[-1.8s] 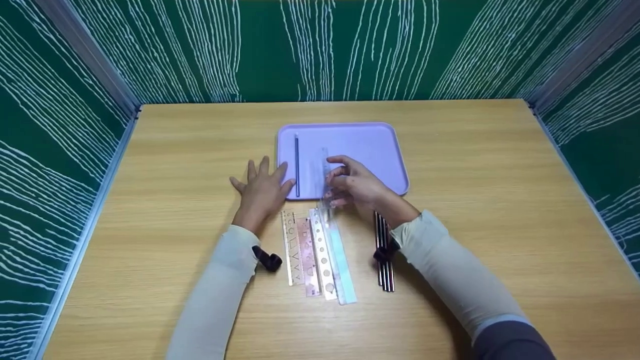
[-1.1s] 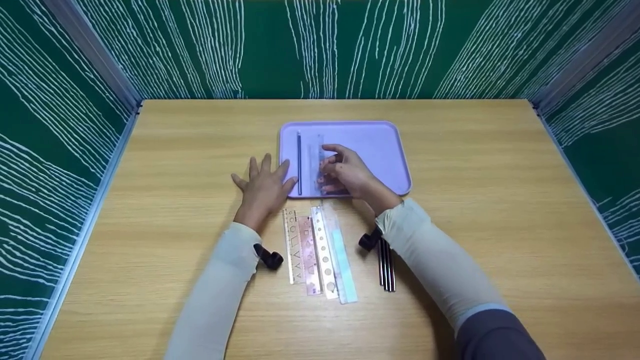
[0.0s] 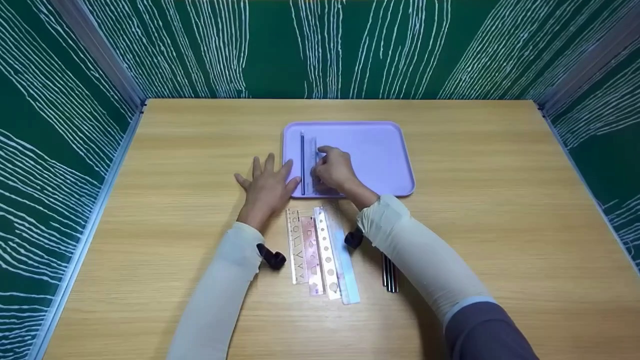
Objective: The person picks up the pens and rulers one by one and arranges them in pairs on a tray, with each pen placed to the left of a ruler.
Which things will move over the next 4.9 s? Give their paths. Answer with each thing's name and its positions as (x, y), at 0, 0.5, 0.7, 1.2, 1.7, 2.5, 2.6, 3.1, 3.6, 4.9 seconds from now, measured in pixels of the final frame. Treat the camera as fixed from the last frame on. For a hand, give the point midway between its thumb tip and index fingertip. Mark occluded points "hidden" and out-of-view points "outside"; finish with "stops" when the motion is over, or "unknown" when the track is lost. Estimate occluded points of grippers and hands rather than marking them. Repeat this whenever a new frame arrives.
red pencil: (395, 271) (395, 271) (395, 271) (395, 271) (395, 271) (395, 271) (395, 271) (395, 271) (395, 271) (405, 251)
right hand: (331, 156) (330, 161) (329, 161) (332, 160) (354, 159) (383, 178) (388, 181) (404, 198) (399, 212) (405, 221)

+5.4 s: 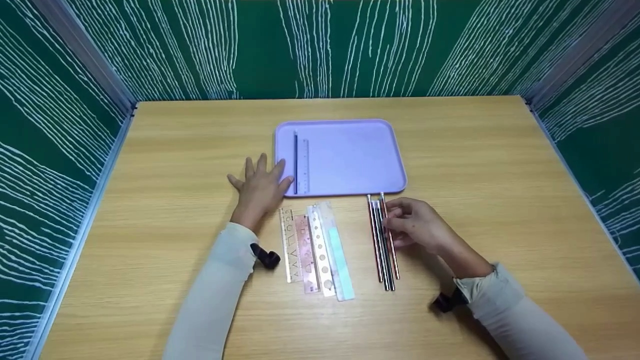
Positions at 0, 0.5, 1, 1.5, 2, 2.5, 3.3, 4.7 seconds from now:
red pencil: (390, 236) (346, 236) (346, 236) (346, 236) (344, 236) (345, 236) (340, 221) (328, 181)
right hand: (396, 213) (389, 205) (378, 212) (362, 216) (353, 220) (352, 223) (349, 205) (339, 165)

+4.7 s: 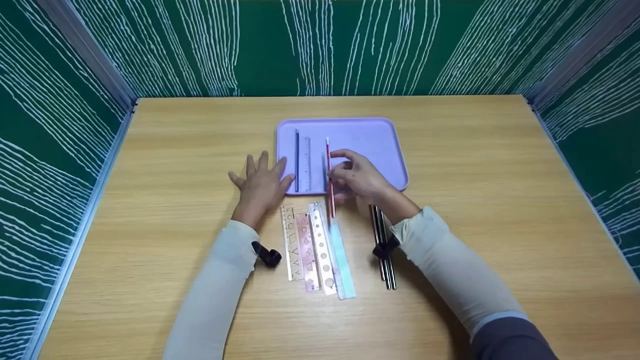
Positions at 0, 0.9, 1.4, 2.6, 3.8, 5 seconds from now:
red pencil: (330, 179) (324, 161) (318, 158) stops
right hand: (341, 163) (335, 147) (330, 145) (326, 152) (329, 154) (341, 185)

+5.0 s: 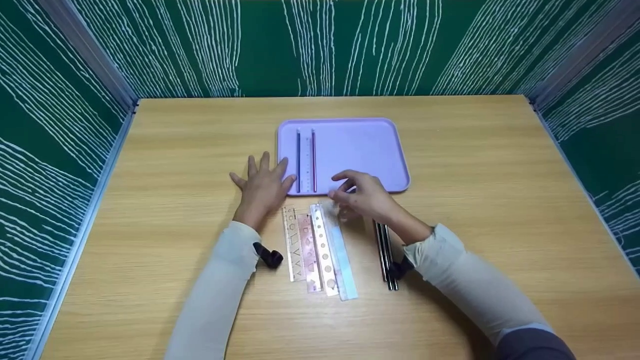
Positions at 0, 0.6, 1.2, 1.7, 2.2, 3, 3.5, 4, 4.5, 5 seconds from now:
light blue translucent ruler: (339, 250) (339, 250) (339, 250) (340, 251) (340, 254) (341, 252) (340, 238) (339, 227) (340, 219) (340, 209)
right hand: (342, 185) (344, 199) (342, 208) (344, 215) (347, 215) (345, 212) (350, 201) (350, 203) (350, 195) (352, 187)

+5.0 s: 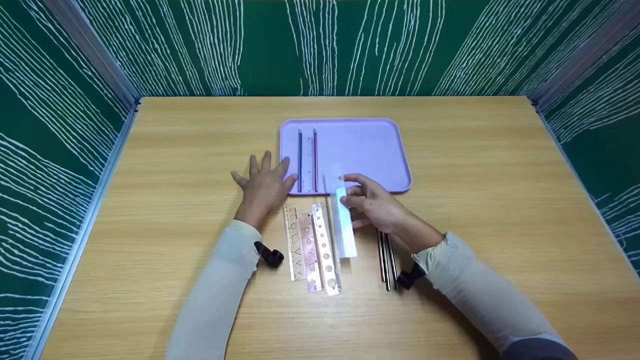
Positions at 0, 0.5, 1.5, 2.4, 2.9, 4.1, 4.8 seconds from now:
light blue translucent ruler: (341, 209) (339, 198) (337, 179) (333, 162) (332, 154) (328, 156) (327, 157)
right hand: (353, 187) (352, 176) (350, 162) (347, 145) (347, 136) (343, 139) (344, 145)

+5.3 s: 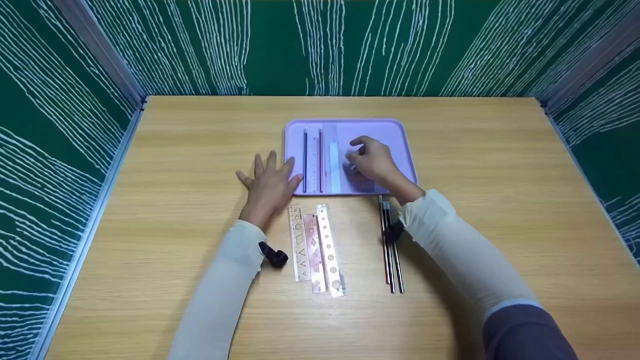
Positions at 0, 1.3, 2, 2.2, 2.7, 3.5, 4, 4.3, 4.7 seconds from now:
right hand: (360, 148) (394, 183) (400, 201) (399, 207) (398, 219) (398, 226) stops

